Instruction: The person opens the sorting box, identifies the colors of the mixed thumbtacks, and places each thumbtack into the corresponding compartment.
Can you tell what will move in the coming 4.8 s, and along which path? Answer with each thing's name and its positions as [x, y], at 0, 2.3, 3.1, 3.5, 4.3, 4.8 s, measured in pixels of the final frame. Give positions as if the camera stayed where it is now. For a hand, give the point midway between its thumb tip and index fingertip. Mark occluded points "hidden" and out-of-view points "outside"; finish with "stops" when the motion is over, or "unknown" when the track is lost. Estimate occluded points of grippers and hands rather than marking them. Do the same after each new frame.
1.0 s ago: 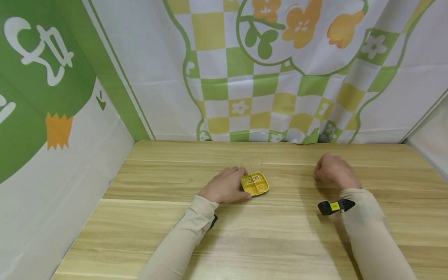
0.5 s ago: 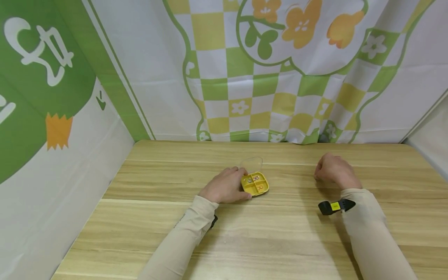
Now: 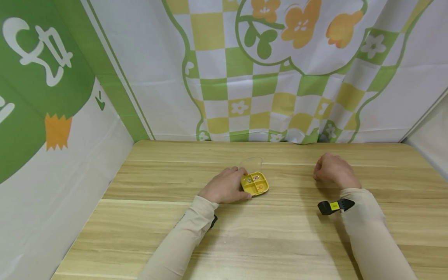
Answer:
pink thumbtack: hidden [307, 167] [303, 166] [297, 167] [291, 169] [285, 169]
right hand: [307, 175] [300, 167] [294, 166] [290, 166] [283, 168] [278, 167]

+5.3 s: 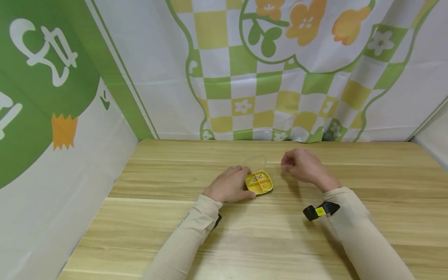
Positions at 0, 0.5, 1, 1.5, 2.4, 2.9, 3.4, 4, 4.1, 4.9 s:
pink thumbtack: [283, 167] [275, 168] [269, 170] [265, 172] [258, 176] hidden hidden hidden hidden [260, 177]
right hand: [275, 166] [267, 168] [262, 170] [258, 172] [251, 175] unknown

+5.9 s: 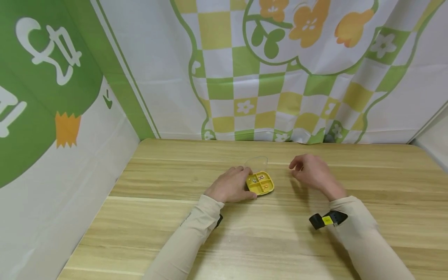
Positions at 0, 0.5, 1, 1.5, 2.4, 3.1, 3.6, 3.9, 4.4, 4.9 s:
right hand: [284, 169] [292, 166] [301, 165] [311, 166] [318, 173] [323, 175] [324, 174] [323, 174] [315, 170] [310, 168]

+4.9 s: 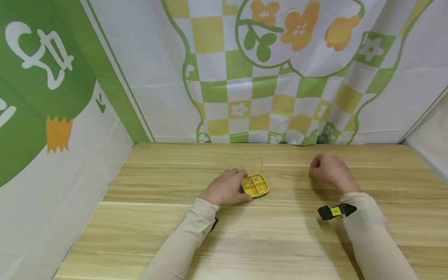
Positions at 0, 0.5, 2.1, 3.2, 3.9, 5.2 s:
yellow thumbtack: hidden [304, 173] [284, 176] [273, 179] [263, 180] [252, 186]
right hand: [304, 169] [297, 168] [277, 174] [267, 178] [257, 179] [246, 184]

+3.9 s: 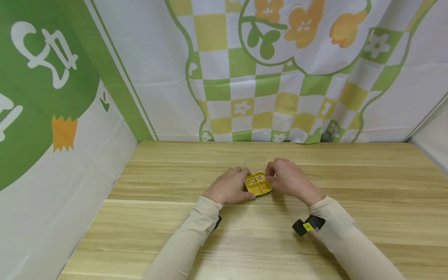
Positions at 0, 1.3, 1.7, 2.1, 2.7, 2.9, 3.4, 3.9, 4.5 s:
yellow thumbtack: [266, 178] [255, 184] hidden hidden hidden hidden hidden hidden [255, 189]
right hand: [260, 177] [249, 183] [249, 184] [249, 186] [248, 187] [248, 188] [248, 188] [250, 185] [256, 183]

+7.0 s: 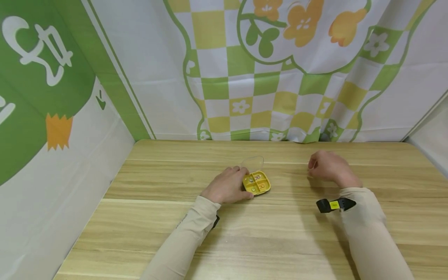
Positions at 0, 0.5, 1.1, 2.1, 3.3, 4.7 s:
right hand: [300, 172] [306, 171] [310, 174] stops

